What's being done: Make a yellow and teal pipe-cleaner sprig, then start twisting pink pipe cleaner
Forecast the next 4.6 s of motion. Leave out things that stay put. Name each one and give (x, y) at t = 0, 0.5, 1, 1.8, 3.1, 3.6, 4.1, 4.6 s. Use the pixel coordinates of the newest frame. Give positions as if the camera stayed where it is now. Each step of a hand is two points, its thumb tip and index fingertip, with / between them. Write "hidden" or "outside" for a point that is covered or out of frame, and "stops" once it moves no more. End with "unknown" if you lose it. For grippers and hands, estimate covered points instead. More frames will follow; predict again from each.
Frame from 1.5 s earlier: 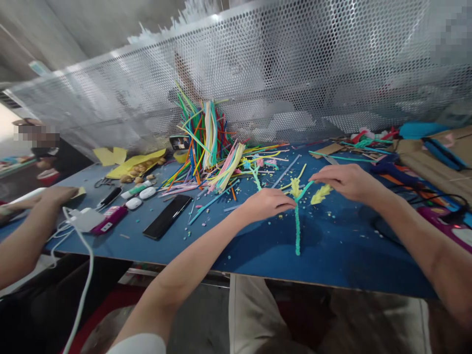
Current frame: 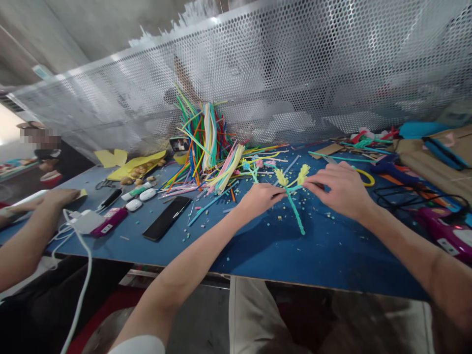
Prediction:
yellow and teal pipe-cleaner sprig: (288, 194) (288, 192) (285, 187) (272, 172) (293, 198) (291, 198) (287, 187) (292, 188)
left hand: (286, 197)/(287, 195) (285, 196)/(286, 193) (279, 189)/(282, 188) (272, 173)/(272, 175) (294, 213)/(291, 219) (294, 205)/(291, 211) (288, 192)/(287, 198) (291, 196)/(290, 196)
right hand: (308, 185)/(307, 186) (304, 190)/(305, 190) (299, 203)/(298, 205) (302, 191)/(299, 187) (312, 185)/(306, 185) (309, 182)/(304, 178) (297, 193)/(294, 189) (296, 192)/(295, 191)

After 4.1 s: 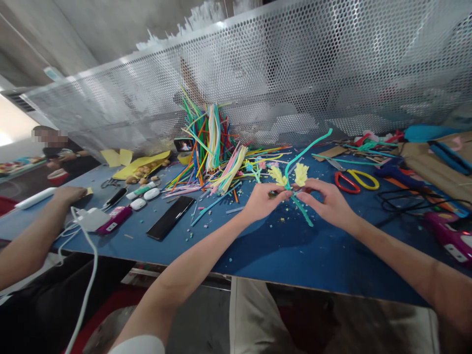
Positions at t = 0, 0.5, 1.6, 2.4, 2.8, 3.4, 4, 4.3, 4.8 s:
yellow and teal pipe-cleaner sprig: (291, 189) (296, 190) (300, 190) (294, 190) (293, 188) (295, 187) stops
left hand: (292, 193)/(290, 200) (295, 198)/(294, 198) (298, 198)/(296, 185) (298, 197)/(297, 196) (295, 194)/(296, 194) (296, 193)/(294, 198) (296, 193)/(294, 194) (297, 196)/(296, 196) (297, 196)/(297, 192)
right hand: (301, 195)/(298, 191) (300, 194)/(299, 193) (304, 185)/(304, 191) (299, 192)/(300, 192) (301, 192)/(299, 195) (302, 194)/(302, 195) (302, 193)/(303, 192) (305, 192)/(305, 190) (316, 184)/(313, 181)

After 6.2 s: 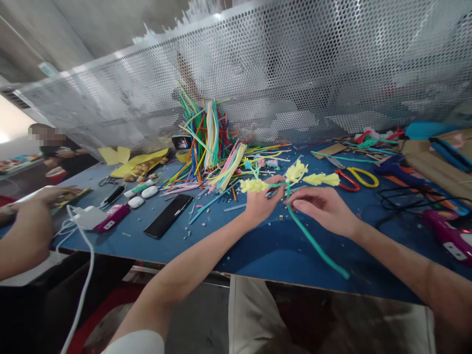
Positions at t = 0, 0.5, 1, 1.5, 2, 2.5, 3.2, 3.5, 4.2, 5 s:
yellow and teal pipe-cleaner sprig: (288, 185) (296, 195) (299, 194) (300, 190) (296, 186) (294, 187) (292, 187) (292, 186) (292, 188) (296, 193)
left hand: (283, 187)/(286, 188) (287, 197)/(296, 189) (290, 194)/(294, 191) (297, 197)/(297, 193) (294, 192)/(293, 190) (292, 192)/(292, 188) (293, 193)/(291, 191) (292, 191)/(293, 191) (293, 193)/(291, 193) (296, 199)/(295, 200)
right hand: (295, 206)/(289, 206) (301, 199)/(297, 191) unknown

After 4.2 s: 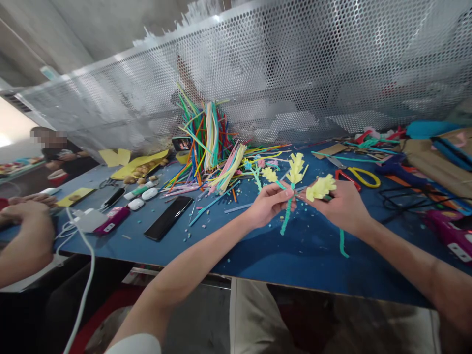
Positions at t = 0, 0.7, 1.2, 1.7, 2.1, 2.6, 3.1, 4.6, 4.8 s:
yellow and teal pipe-cleaner sprig: (292, 189) (296, 194) (297, 193) (294, 192) (291, 189) (290, 186) (285, 179) (297, 198) (297, 196)
left hand: (293, 194)/(292, 194) (297, 200)/(295, 201) (297, 201)/(294, 199) (296, 198)/(291, 204) (293, 194)/(291, 200) (291, 191)/(288, 194) (283, 184)/(284, 186) (290, 199)/(294, 197) (293, 200)/(294, 196)

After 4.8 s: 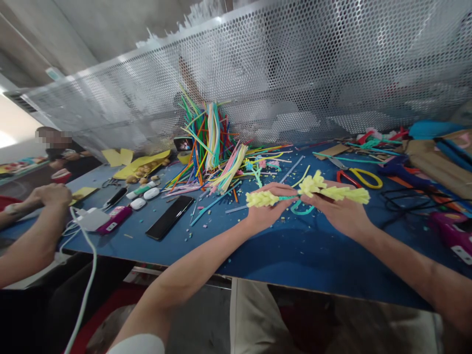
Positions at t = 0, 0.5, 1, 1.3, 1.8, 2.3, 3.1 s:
yellow and teal pipe-cleaner sprig: (299, 197) (299, 200) (300, 192) (299, 192) (286, 187) (283, 183) (295, 189)
left hand: (294, 201)/(296, 196) (292, 201)/(296, 198) (298, 200)/(297, 195) (298, 200)/(297, 193) (285, 189)/(284, 188) (281, 186)/(281, 188) (295, 194)/(293, 194)
right hand: (302, 197)/(304, 197) (305, 201)/(305, 197) (306, 201)/(305, 198) (304, 199)/(308, 201) (292, 214)/(288, 213) (292, 205)/(290, 208) (299, 201)/(300, 192)

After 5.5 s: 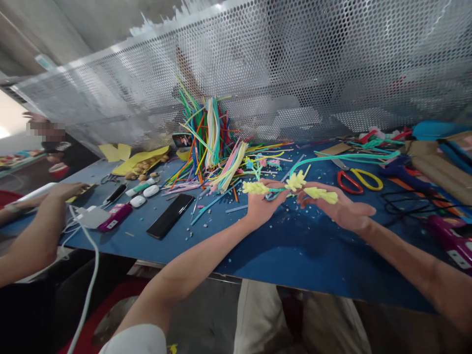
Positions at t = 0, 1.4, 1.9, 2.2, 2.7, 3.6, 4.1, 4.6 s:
left hand: (288, 192)/(288, 191) (298, 195)/(297, 203) (299, 198)/(296, 196) (300, 199)/(297, 196) (298, 198)/(296, 199) (297, 200)/(295, 200) (293, 195)/(287, 203) (296, 199)/(286, 206)

